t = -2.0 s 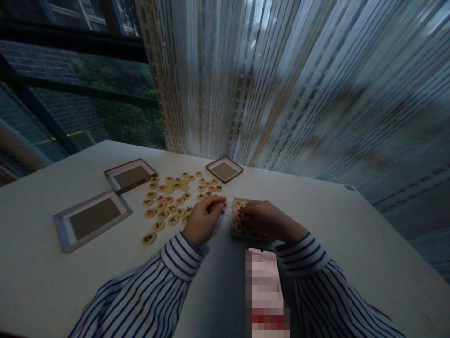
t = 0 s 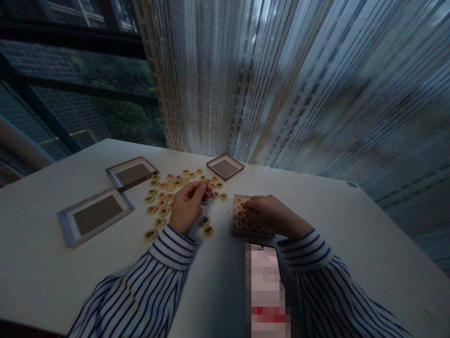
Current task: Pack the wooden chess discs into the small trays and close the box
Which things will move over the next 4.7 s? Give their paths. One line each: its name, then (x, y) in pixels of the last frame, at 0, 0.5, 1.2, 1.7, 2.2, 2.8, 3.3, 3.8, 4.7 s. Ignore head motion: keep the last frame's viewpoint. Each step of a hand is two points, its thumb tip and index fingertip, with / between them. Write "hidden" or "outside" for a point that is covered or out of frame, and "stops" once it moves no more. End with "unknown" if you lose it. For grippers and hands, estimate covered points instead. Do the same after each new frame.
left hand: (208, 183)/(209, 186) (200, 180)/(201, 184) (192, 177)/(191, 179) (173, 176)/(177, 178) (150, 185)/(159, 188) (112, 202)/(127, 205) (122, 206)/(136, 207) (124, 204)/(136, 206) (137, 217)/(137, 213)
right hand: (248, 211)/(244, 213) (253, 193)/(250, 194) (270, 191)/(251, 182) (266, 192)/(249, 185) (256, 192)/(246, 187) (249, 198)/(241, 192) (249, 200)/(241, 194) (250, 202)/(242, 194) (236, 213)/(227, 207)

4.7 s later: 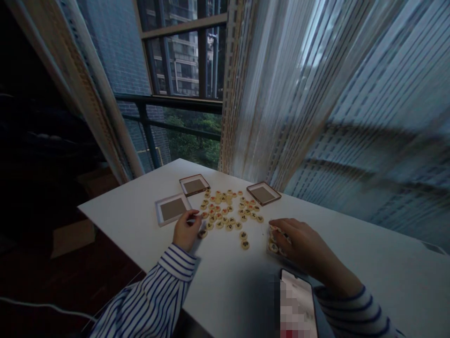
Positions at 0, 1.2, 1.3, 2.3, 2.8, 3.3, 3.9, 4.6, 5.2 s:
wooden chess disc with black character: hidden hidden hidden (209, 203) (216, 205) (246, 210) (297, 201) (296, 202) (295, 204)
left hand: (201, 216)/(200, 213) (207, 206)/(206, 204) (206, 206)/(206, 204) (212, 204)/(211, 197) (221, 208)/(217, 200) (252, 215)/(249, 204) (300, 211)/(301, 193) (295, 208)/(297, 198) (296, 208)/(296, 205)
right hand: (276, 232)/(267, 225) (244, 222)/(238, 220) (246, 223)/(240, 221) (271, 218)/(265, 211) (279, 216)/(274, 209) (288, 215)/(280, 208) (305, 200)/(299, 204) (301, 205)/(297, 201) (299, 212)/(294, 204)

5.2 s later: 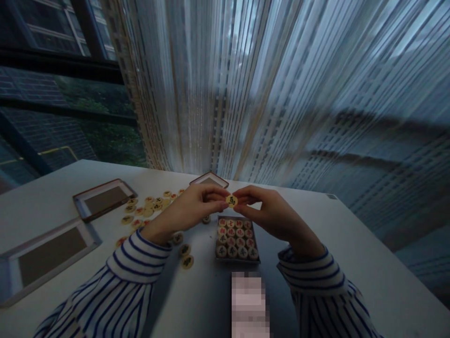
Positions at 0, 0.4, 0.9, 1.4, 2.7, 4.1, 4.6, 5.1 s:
wooden chess disc with black character: (231, 201) (235, 204) (235, 209) (234, 224) hidden hidden hidden hidden
left hand: (232, 206)/(233, 200) (234, 210)/(234, 205) (231, 208)/(231, 204) (216, 212)/(216, 205) (206, 219)/(211, 220) (212, 214)/(215, 205) (200, 189)/(201, 190) (168, 206)/(170, 204)
right hand: (236, 209)/(230, 200) (234, 212)/(230, 203) (235, 214)/(233, 207) (238, 229)/(237, 228) (236, 241)/(234, 244) (236, 236)/(234, 235) (233, 217)/(231, 216) (220, 213)/(218, 213)

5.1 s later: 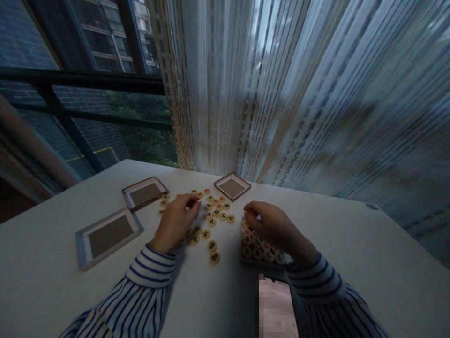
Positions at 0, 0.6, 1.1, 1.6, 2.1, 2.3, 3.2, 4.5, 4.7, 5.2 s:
wooden chess disc with black character: hidden hidden hidden hidden (211, 195) (215, 190) (237, 195) (249, 224) (250, 228) (255, 232)
left hand: (199, 203)/(200, 202) (207, 208)/(207, 200) (211, 208)/(209, 207) (210, 208)/(208, 209) (214, 197)/(211, 193) (217, 193)/(216, 187) (239, 200)/(239, 192) (250, 232)/(250, 216) (250, 234)/(251, 219) (256, 240)/(253, 228)
right hand: (248, 214)/(244, 214) (235, 209)/(233, 206) (242, 206)/(239, 203) (242, 207)/(239, 203) (242, 206)/(239, 202) (243, 206)/(239, 202) (242, 198)/(236, 195) (260, 228)/(252, 225) (258, 233)/(250, 227) (260, 238)/(254, 234)

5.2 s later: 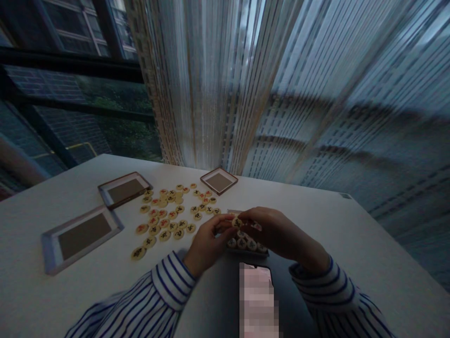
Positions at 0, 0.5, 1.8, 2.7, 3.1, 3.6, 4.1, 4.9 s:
wooden chess disc with black character: (237, 223) (238, 223) (240, 226) (255, 224) hidden hidden hidden hidden
left hand: (238, 230)/(236, 218) (240, 232)/(239, 221) (239, 233)/(239, 225) (229, 226)/(232, 222) (229, 228)/(232, 223) stops
right hand: (241, 227)/(236, 224) (243, 230)/(240, 227) (243, 234)/(242, 228) (253, 228)/(252, 228) (257, 234)/(256, 235) stops

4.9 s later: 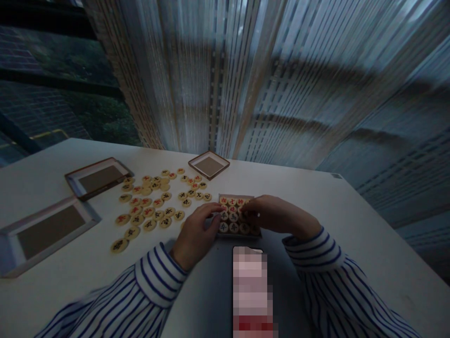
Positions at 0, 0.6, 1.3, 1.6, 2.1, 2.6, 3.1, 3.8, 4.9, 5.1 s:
left hand: (219, 216)/(224, 210) (219, 216)/(224, 210) (219, 216)/(224, 210) (220, 216)/(223, 210) (219, 216)/(224, 210) (219, 216)/(224, 210) (220, 215)/(224, 210) (219, 216)/(223, 210) (219, 216)/(223, 210) (228, 229)/(226, 209)
right hand: (252, 218)/(247, 221) (253, 218)/(248, 221) (253, 218)/(247, 222) (252, 218)/(246, 223) (251, 216)/(247, 219) (240, 215)/(238, 218) (240, 218)/(238, 221) (250, 217)/(249, 223) (253, 209)/(247, 207) (256, 205)/(253, 201)

